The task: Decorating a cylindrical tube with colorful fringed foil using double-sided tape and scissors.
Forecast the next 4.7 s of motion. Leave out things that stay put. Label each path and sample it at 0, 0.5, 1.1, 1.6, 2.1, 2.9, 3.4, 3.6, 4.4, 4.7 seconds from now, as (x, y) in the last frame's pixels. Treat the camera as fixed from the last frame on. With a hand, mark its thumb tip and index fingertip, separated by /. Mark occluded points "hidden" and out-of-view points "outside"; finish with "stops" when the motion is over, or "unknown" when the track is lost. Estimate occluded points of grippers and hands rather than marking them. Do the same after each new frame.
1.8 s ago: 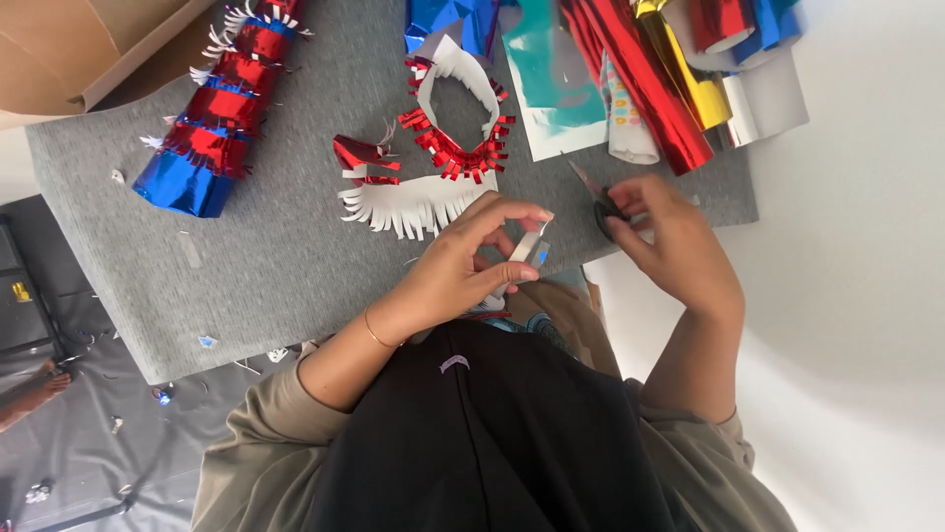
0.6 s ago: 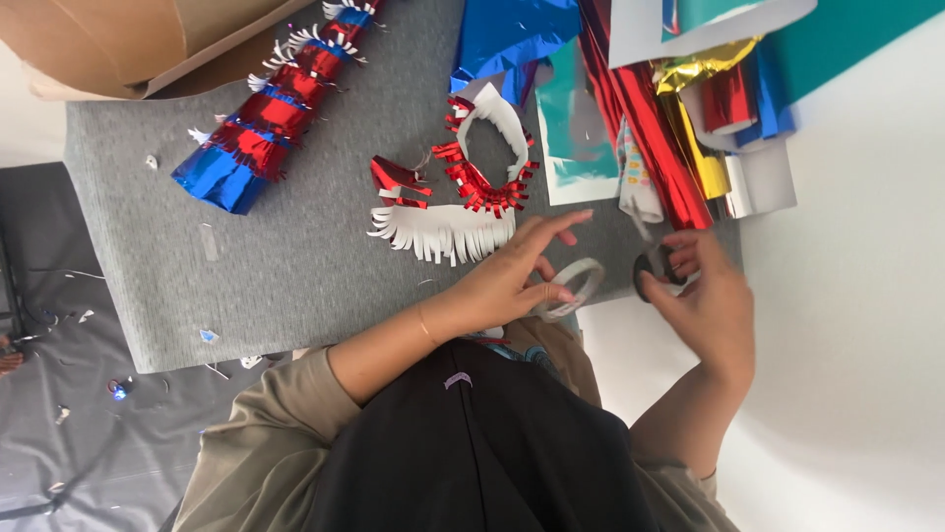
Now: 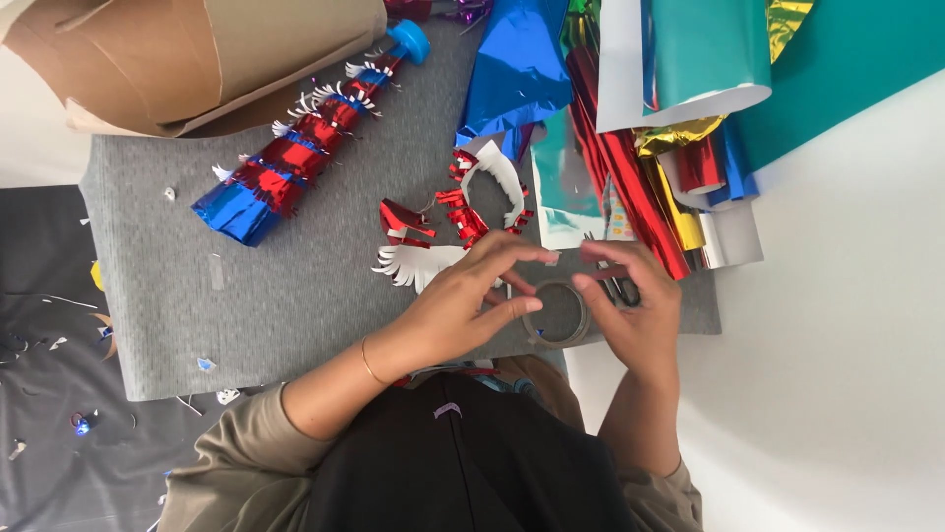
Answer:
red and blue fringed foil cone: (307, 145) (307, 145) (327, 148) (356, 149) (322, 183) (322, 183) (322, 183) (338, 170) (186, 218) (262, 205)
curled red fringed foil strip: (480, 214) (480, 214) (469, 209) (487, 191) (440, 241) (454, 235) (562, 244) (596, 252) (470, 315) (457, 303)
left hand: (537, 307)/(551, 260) (466, 272)/(474, 229) (294, 242)/(241, 200) (336, 241)/(288, 190) (446, 256)/(451, 248) (466, 280)/(443, 224) (387, 243)/(307, 153) (408, 174)/(333, 132) (404, 123)/(349, 34) (437, 136)/(384, 66)
right hand: (571, 275)/(584, 246) (569, 214)/(563, 222) (475, 169)/(440, 134) (510, 184)/(501, 164) (466, 236)/(464, 202) (469, 211)/(478, 195) (598, 172)/(617, 160) (650, 190)/(745, 93) (469, 319)/(475, 231) (457, 301)/(459, 263)

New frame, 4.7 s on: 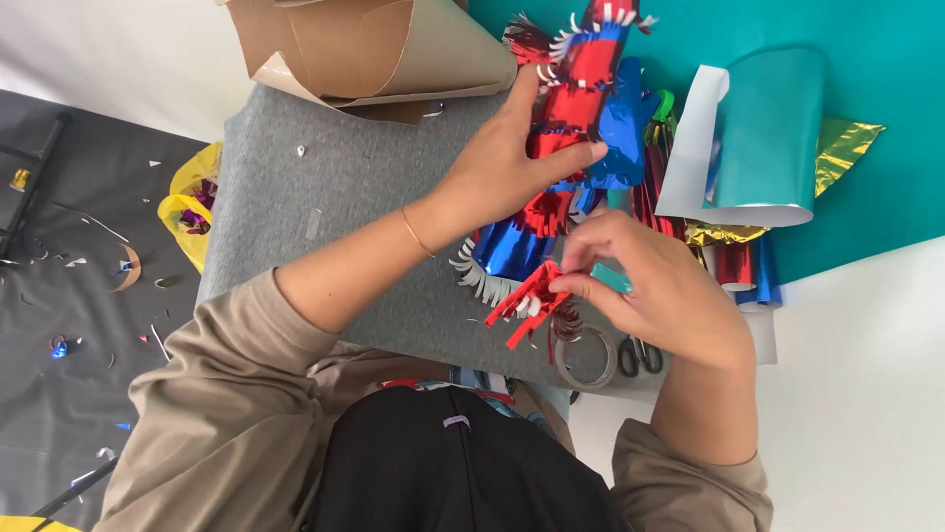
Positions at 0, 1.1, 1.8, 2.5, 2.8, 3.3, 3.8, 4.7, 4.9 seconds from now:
red and blue fringed foil cone: (565, 126) (565, 115) (565, 108) (476, 96) (442, 108) (410, 151) (397, 200) (474, 193) (474, 193)
curled red fringed foil strip: (534, 300) (550, 285) (552, 276) (465, 276) (446, 294) (435, 327) (435, 331) (421, 281) (421, 281)
left hand: (599, 150)/(563, 96) (602, 151)/(561, 103) (602, 131)/(557, 89) (496, 108)/(485, 51) (452, 127)/(444, 68) (382, 171)/(418, 142) (367, 218)/(390, 169) (366, 206)/(359, 173) (387, 201)/(378, 177)
right hand: (557, 285)/(573, 253) (538, 245)/(555, 254) (549, 234)/(539, 237) (513, 252)/(509, 221) (475, 275)/(473, 269) (455, 282)/(461, 286) (451, 298)/(463, 305) (492, 289)/(501, 279) (614, 314)/(618, 305)

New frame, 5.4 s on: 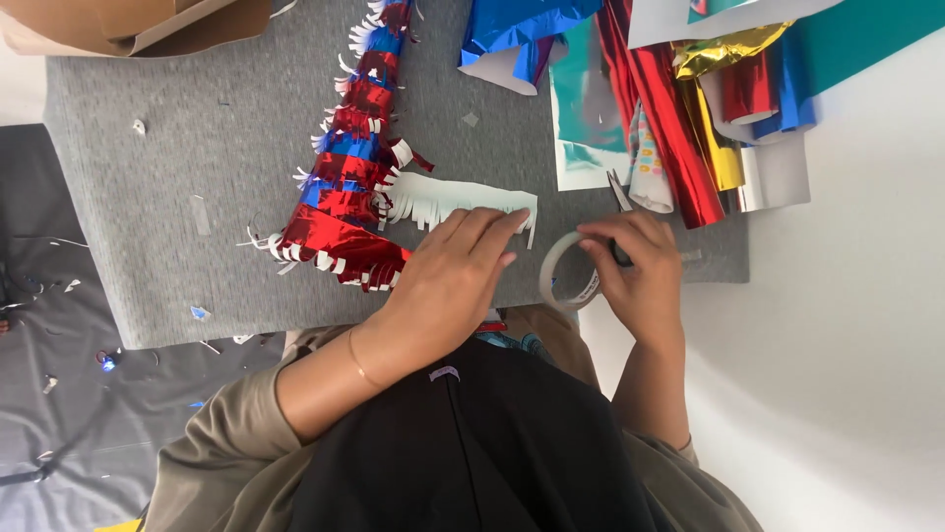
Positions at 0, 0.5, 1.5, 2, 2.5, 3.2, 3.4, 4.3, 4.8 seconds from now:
black-handled scissors: (626, 207) (626, 207) (624, 228) (637, 271) (640, 244) (641, 201) stops
roll of double-sided tape: (570, 270) (559, 294) (561, 281) (558, 278) (560, 261) (576, 185) stops
left hand: (505, 250)/(522, 219) (542, 263)/(546, 258) (581, 280)/(572, 243) (574, 273)/(570, 253) (576, 239)/(583, 217) (448, 269)/(455, 227) (423, 270)/(425, 230) (298, 250)/(291, 209) (305, 254)/(289, 212)
right hand: (579, 237)/(579, 228) (568, 252)/(566, 252) (641, 263)/(647, 239) (655, 311)/(643, 260) (647, 277)/(640, 239) (535, 227)/(532, 199) (444, 246)/(443, 217) (382, 271)/(397, 242) (340, 285)/(352, 248)

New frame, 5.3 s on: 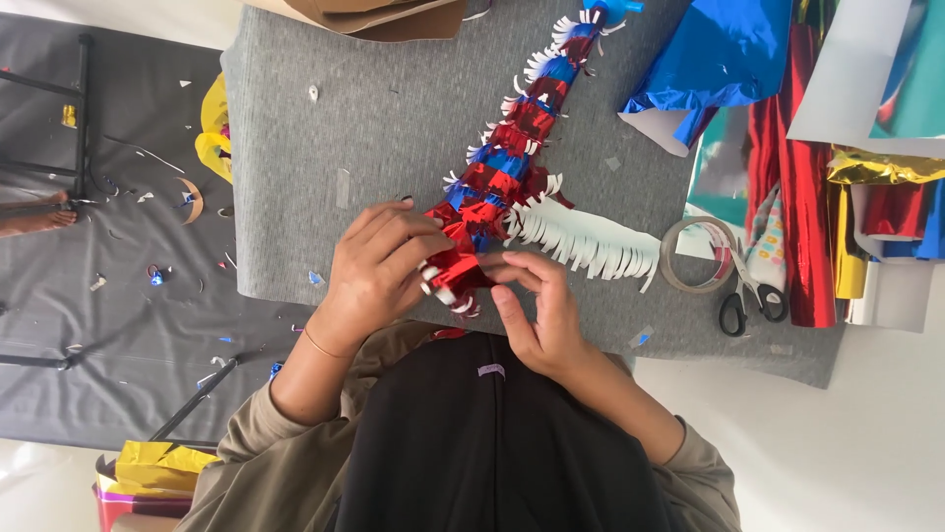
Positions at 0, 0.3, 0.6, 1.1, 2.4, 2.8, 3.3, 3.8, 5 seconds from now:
curled red fringed foil strip: (455, 270) (447, 265) (441, 264) (445, 256) (457, 238) stops
left hand: (448, 252)/(451, 248) (439, 260)/(443, 248) (452, 269)/(441, 253) (449, 266)/(440, 251) (461, 260)/(475, 251) (470, 259)/(483, 259) (475, 269)/(487, 265) stops
right hand: (498, 286)/(506, 255) (491, 263)/(502, 239) (463, 246)/(466, 205) (483, 215)/(498, 185) (518, 255)/(525, 233) (503, 261)/(493, 255) (504, 249)/(492, 240) (501, 253)/(501, 244) (495, 243)/(500, 247)

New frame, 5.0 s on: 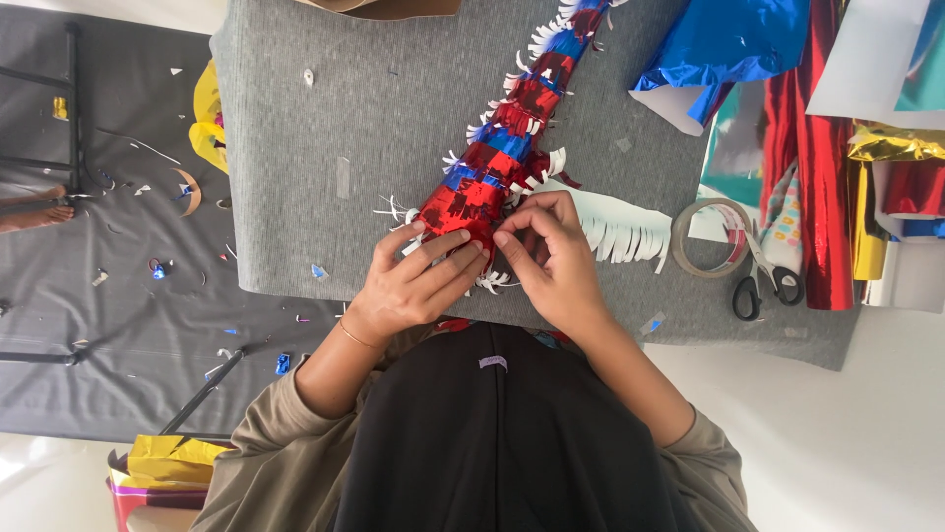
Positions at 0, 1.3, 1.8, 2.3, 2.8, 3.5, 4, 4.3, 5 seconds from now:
red and blue fringed foil cone: (515, 123) (519, 124) (518, 123) (510, 123) (521, 121) (535, 110) (538, 109) (542, 113) (555, 106)
curled red fringed foil strip: (467, 229) (466, 241) (464, 233) (462, 228) (464, 223) (478, 223) (487, 237) (499, 243) (496, 248)
white-backed red fringed foil strip: (598, 223) (598, 223) (598, 223) (598, 223) (598, 223) (598, 223) (646, 211) (655, 217) (569, 168)
left hand: (477, 260)/(485, 257) (432, 211)/(462, 183) (415, 191)/(436, 162) (423, 199)/(409, 147) (440, 209)/(437, 164) (455, 206)/(466, 181) (468, 238)/(456, 177) (471, 223)/(517, 197) (459, 219)/(476, 200)
right hand: (501, 232)/(506, 236) (488, 246)/(496, 240) (494, 235)/(499, 224) (497, 232)/(501, 221) (501, 221)/(504, 217) (514, 220)/(512, 214) (512, 227)/(524, 208) (512, 232)/(524, 218) (522, 237)/(527, 224)

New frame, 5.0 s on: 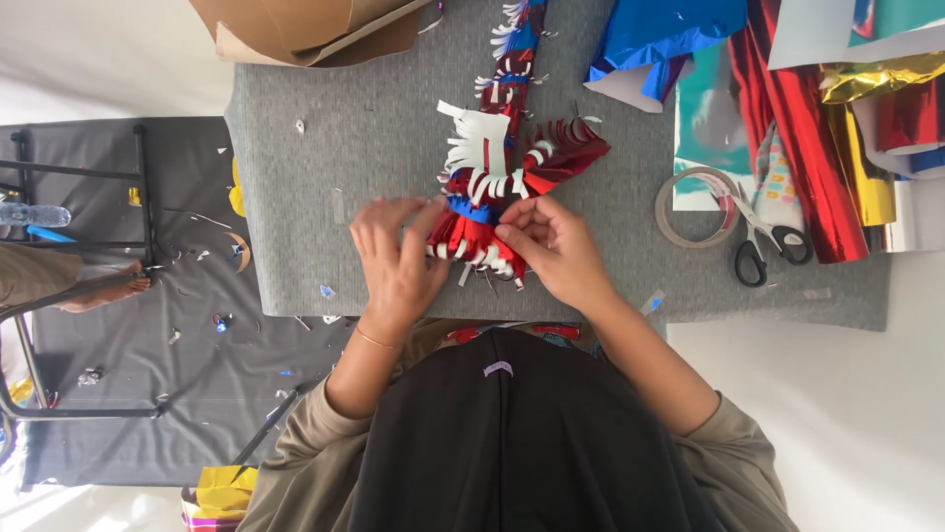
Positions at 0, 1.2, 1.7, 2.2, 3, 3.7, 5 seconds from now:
red and blue fringed foil cone: (502, 106) (484, 107) (481, 111) (481, 117) (482, 129) (487, 119) (511, 130)
curled red fringed foil strip: (472, 244) (449, 216) (448, 212) (452, 210) (461, 238) (459, 234) (486, 229)
white-backed red fringed foil strip: (509, 155) (465, 129) (467, 124) (473, 120) (468, 99) outside (712, 70)
left hand: (433, 221)/(441, 200) (412, 205)/(422, 189) (402, 214)/(428, 189) (420, 215)/(415, 177) (402, 227)/(438, 199) (400, 229)/(424, 195) (442, 214)/(460, 208)
right hand: (499, 231)/(503, 219) (468, 196)/(468, 181) (475, 210)/(477, 196) (483, 209)/(485, 199) (486, 76)/(476, 76) outside (513, 236)/(511, 243)

